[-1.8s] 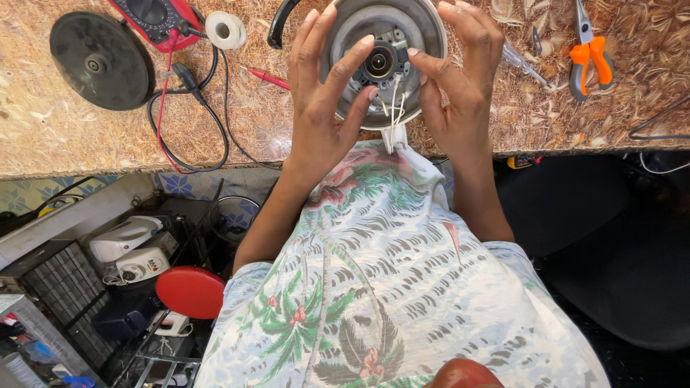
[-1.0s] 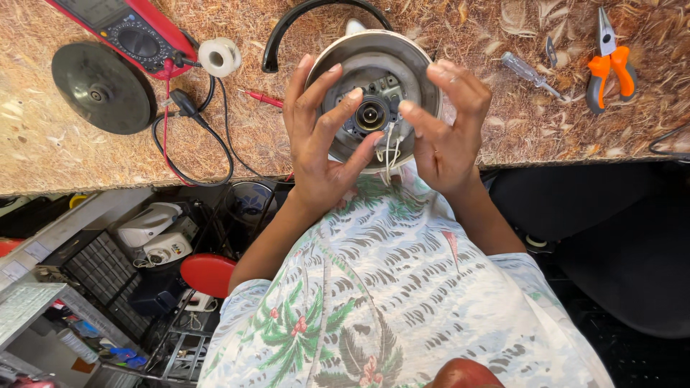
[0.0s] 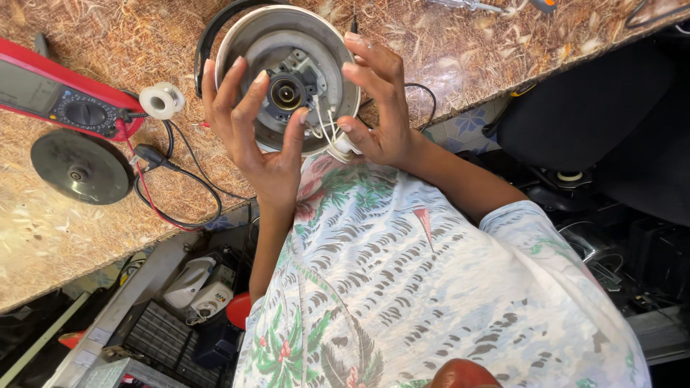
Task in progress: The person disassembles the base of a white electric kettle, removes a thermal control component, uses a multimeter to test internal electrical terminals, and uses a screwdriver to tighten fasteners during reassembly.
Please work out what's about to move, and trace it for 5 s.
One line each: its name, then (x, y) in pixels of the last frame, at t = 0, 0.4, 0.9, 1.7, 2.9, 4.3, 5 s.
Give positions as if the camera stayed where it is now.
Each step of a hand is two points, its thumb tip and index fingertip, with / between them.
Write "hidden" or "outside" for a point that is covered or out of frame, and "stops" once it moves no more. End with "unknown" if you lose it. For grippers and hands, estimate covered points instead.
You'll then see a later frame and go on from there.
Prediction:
white electric kettle: (288, 82) (282, 89) (263, 110) (317, 75) (268, 101) (269, 93) (175, 91)
left hand: (301, 107)/(268, 82) (295, 116)/(254, 88) (283, 128)/(227, 106) (387, 135)/(347, 102) (308, 141)/(245, 81) (257, 120)/(224, 95) (140, 136)/(140, 104)
right hand: (348, 121)/(348, 69) (342, 134)/(347, 61) (325, 147)/(327, 75) (381, 84)/(389, 35) (321, 115)/(327, 47) (357, 106)/(356, 83) unknown

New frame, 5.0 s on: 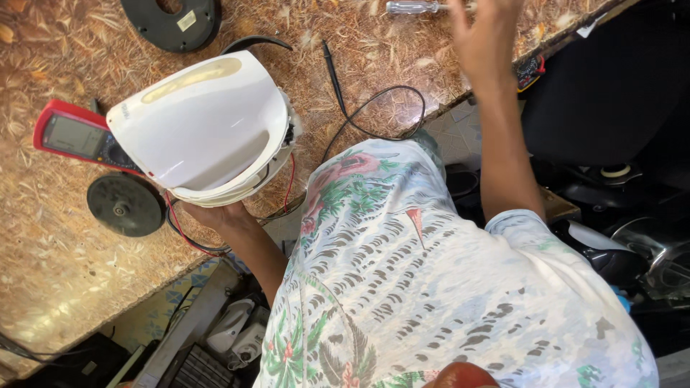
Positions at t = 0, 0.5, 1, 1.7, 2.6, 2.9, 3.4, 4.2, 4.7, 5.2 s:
white electric kettle: (199, 129) (149, 163) (185, 161) (137, 234) (169, 228) (179, 217) (224, 166) (242, 146) (241, 137) (234, 133)
curved black handle cover: (254, 41) (254, 41) (254, 41) (254, 41) outside outside outside stops
left hand: (172, 170)/(172, 144) (178, 163)/(176, 138) (184, 243)/(178, 221) (183, 285)/(175, 264) (163, 252)/(154, 233) (157, 245)/(149, 225) (221, 184)/(195, 163) (275, 153)/(236, 135) (265, 151)/(200, 136) (257, 152)/(201, 132)

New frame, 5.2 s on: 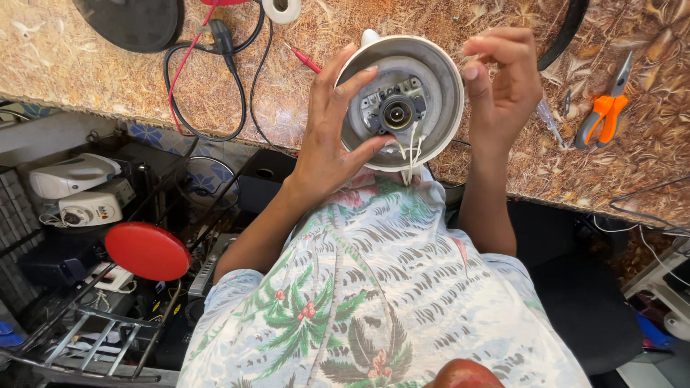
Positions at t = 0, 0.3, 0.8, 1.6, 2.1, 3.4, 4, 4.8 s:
white electric kettle: (399, 103) (401, 91) (398, 86) (406, 107) (410, 116) (428, 139) stops
left hand: (395, 134)/(374, 71) (393, 126)/(376, 65) (389, 124)/(373, 63) (401, 134)/(396, 68) (409, 142)/(418, 54) (412, 130)/(448, 60) (429, 136)/(442, 83) (424, 133)/(437, 81)
right hand: (473, 62)/(471, 49) (505, 6)/(484, 11) outside outside (414, 66)/(415, 69) (461, 120)/(458, 121) (457, 132)/(446, 133) (448, 137)/(441, 136)

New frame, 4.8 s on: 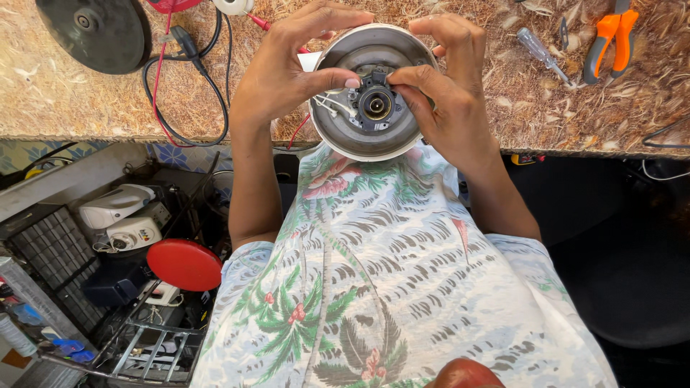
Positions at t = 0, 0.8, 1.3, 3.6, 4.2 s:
white electric kettle: (375, 93) (373, 91) (374, 93) (381, 95) (388, 122)
orange-handled needle-nose pliers: hidden hidden hidden (607, 47) (564, 133)
left hand: (366, 80)/(370, 20) (363, 77)/(370, 16) (366, 79)/(372, 17) (368, 79)/(376, 20) (440, 168)/(446, 81)
right hand: (393, 79)/(389, 81) (427, 70)/(389, 78) (436, 73)/(407, 87) (578, 44)/(619, 29) (588, 168)/(590, 113)

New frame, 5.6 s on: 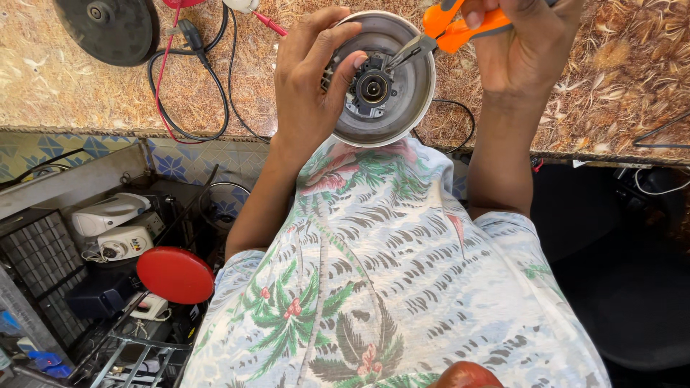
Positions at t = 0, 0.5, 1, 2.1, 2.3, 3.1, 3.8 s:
white electric kettle: (371, 79) (375, 76) (376, 77) (379, 77) (380, 76) stops
clear tester screwdriver: (548, 51) (548, 51) (548, 51) (548, 51) (548, 51) (548, 51) (589, 63)
left hand: (360, 54)/(359, 29) (362, 51)/(360, 30) (363, 50)/(362, 32) (366, 52)/(371, 34) stops

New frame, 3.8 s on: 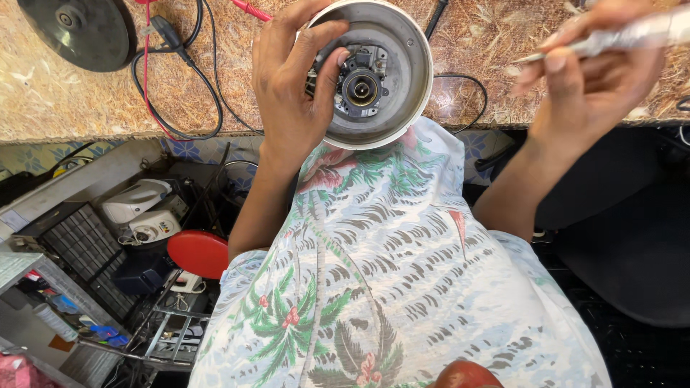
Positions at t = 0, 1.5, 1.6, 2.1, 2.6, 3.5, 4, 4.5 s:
clear tester screwdriver: (615, 39) (452, 79) (453, 79) (447, 82) stops
right hand: (555, 44)/(587, 25) (400, 69)/(404, 71) stops

